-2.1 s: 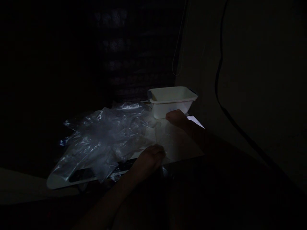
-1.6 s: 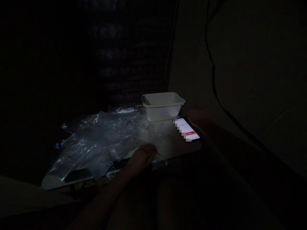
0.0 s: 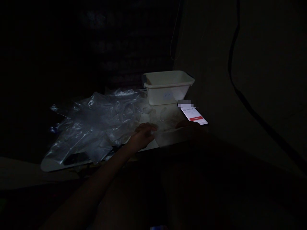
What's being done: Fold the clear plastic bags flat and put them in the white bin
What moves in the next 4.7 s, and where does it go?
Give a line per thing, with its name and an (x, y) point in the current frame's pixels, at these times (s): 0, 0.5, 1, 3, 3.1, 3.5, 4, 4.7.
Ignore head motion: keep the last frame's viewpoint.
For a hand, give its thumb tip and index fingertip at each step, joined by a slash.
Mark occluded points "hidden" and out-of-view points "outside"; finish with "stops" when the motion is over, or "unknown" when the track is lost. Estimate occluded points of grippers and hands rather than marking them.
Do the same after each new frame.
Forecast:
clear plastic bag: (167, 130) (170, 127) (169, 122) (164, 124) (164, 124) (164, 125) (164, 129) (162, 129)
left hand: (153, 135)/(156, 132) (154, 132)/(154, 133) (153, 130)/(154, 133) (148, 131)/(147, 125) (147, 131)/(147, 126) (149, 132)/(149, 127) (150, 127)/(152, 125) (159, 136)/(159, 125)
right hand: (182, 130)/(176, 129) (180, 129)/(176, 126) (178, 126)/(178, 128) (177, 135)/(174, 130) (177, 132)/(174, 127) (178, 131)/(175, 127) (176, 132)/(173, 128) (162, 126)/(157, 121)

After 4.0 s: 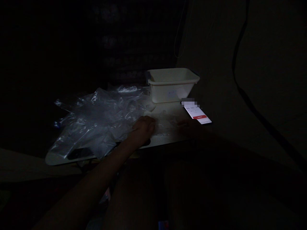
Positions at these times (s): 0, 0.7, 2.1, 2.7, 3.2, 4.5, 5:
clear plastic bag: (167, 127) (165, 126) (164, 124) (164, 123) (163, 124) (166, 122) (171, 121)
left hand: (154, 125)/(156, 123) (163, 134)/(162, 123) (163, 134)/(155, 120) (163, 133)/(155, 120) (164, 134)/(156, 120) (158, 128)/(157, 117) (169, 136)/(168, 139)
right hand: (180, 130)/(176, 126) (166, 124)/(160, 118) (171, 124)/(170, 115) (171, 124)/(170, 116) (171, 124)/(170, 116) (175, 120)/(173, 111) (184, 117)/(181, 108)

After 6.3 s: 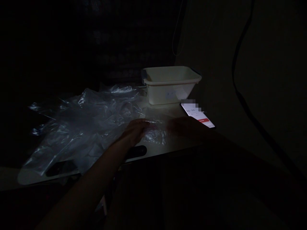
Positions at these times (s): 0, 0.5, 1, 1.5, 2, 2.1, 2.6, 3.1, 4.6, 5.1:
clear plastic bag: (158, 129) (160, 122) (160, 127) (160, 127) (161, 130) (161, 130) (164, 130) (155, 132) (162, 130) (164, 131)
left hand: (151, 125)/(151, 123) (148, 124)/(148, 121) (148, 120)/(151, 121) (149, 125)/(150, 123) (144, 124)/(148, 123) (144, 122)/(148, 121) (153, 136)/(156, 126) (152, 138)/(153, 125) (154, 136)/(153, 124) (153, 136)/(153, 125)
right hand: (172, 122)/(168, 125) (177, 124)/(172, 124) (176, 126)/(173, 121) (178, 121)/(172, 119) (178, 124)/(176, 124) (178, 124)/(176, 125) (185, 117)/(179, 118) (148, 143)/(151, 126) (170, 135)/(171, 122) (174, 134)/(175, 122)

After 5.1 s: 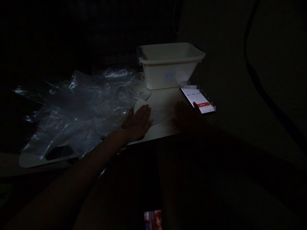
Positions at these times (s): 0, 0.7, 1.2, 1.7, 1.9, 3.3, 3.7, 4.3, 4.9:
clear plastic bag: (162, 116) (163, 115) (160, 116) (154, 115) (151, 113) (155, 102) (156, 103) (158, 111) (156, 113)
right hand: (173, 119)/(173, 107) (179, 100)/(175, 100) (170, 111)/(169, 113) (163, 103)/(163, 104) (158, 99)/(157, 99) (161, 103)/(166, 107) (163, 102)/(167, 107) (164, 104)/(160, 105) (171, 115)/(161, 110)

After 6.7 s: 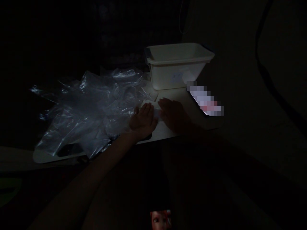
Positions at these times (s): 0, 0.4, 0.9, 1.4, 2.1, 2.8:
clear plastic bag: (158, 114) (154, 116) (154, 116) (161, 113) (163, 114) (160, 108)
left hand: (156, 118)/(153, 107) (155, 119)/(153, 108) (155, 119)/(156, 108) (156, 118)/(154, 108) (155, 119)/(155, 108) (153, 109)/(154, 112)
right hand: (160, 113)/(157, 105) (151, 118)/(153, 108) (151, 117)/(152, 107) (165, 103)/(159, 100) (165, 104)/(163, 104) (164, 102)/(163, 103)

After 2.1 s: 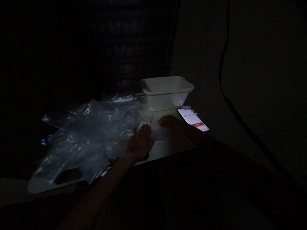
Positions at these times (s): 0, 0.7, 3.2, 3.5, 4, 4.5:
left hand: (152, 139)/(151, 128) (150, 130)/(151, 133) (144, 98)/(149, 93) (140, 97)/(145, 85) (146, 115)/(146, 112) (151, 121)/(153, 117)
right hand: (160, 125)/(158, 124) (159, 125)/(158, 125) (156, 87)/(156, 90) (158, 70)/(153, 71) (150, 119)/(150, 119) (154, 120)/(154, 121)

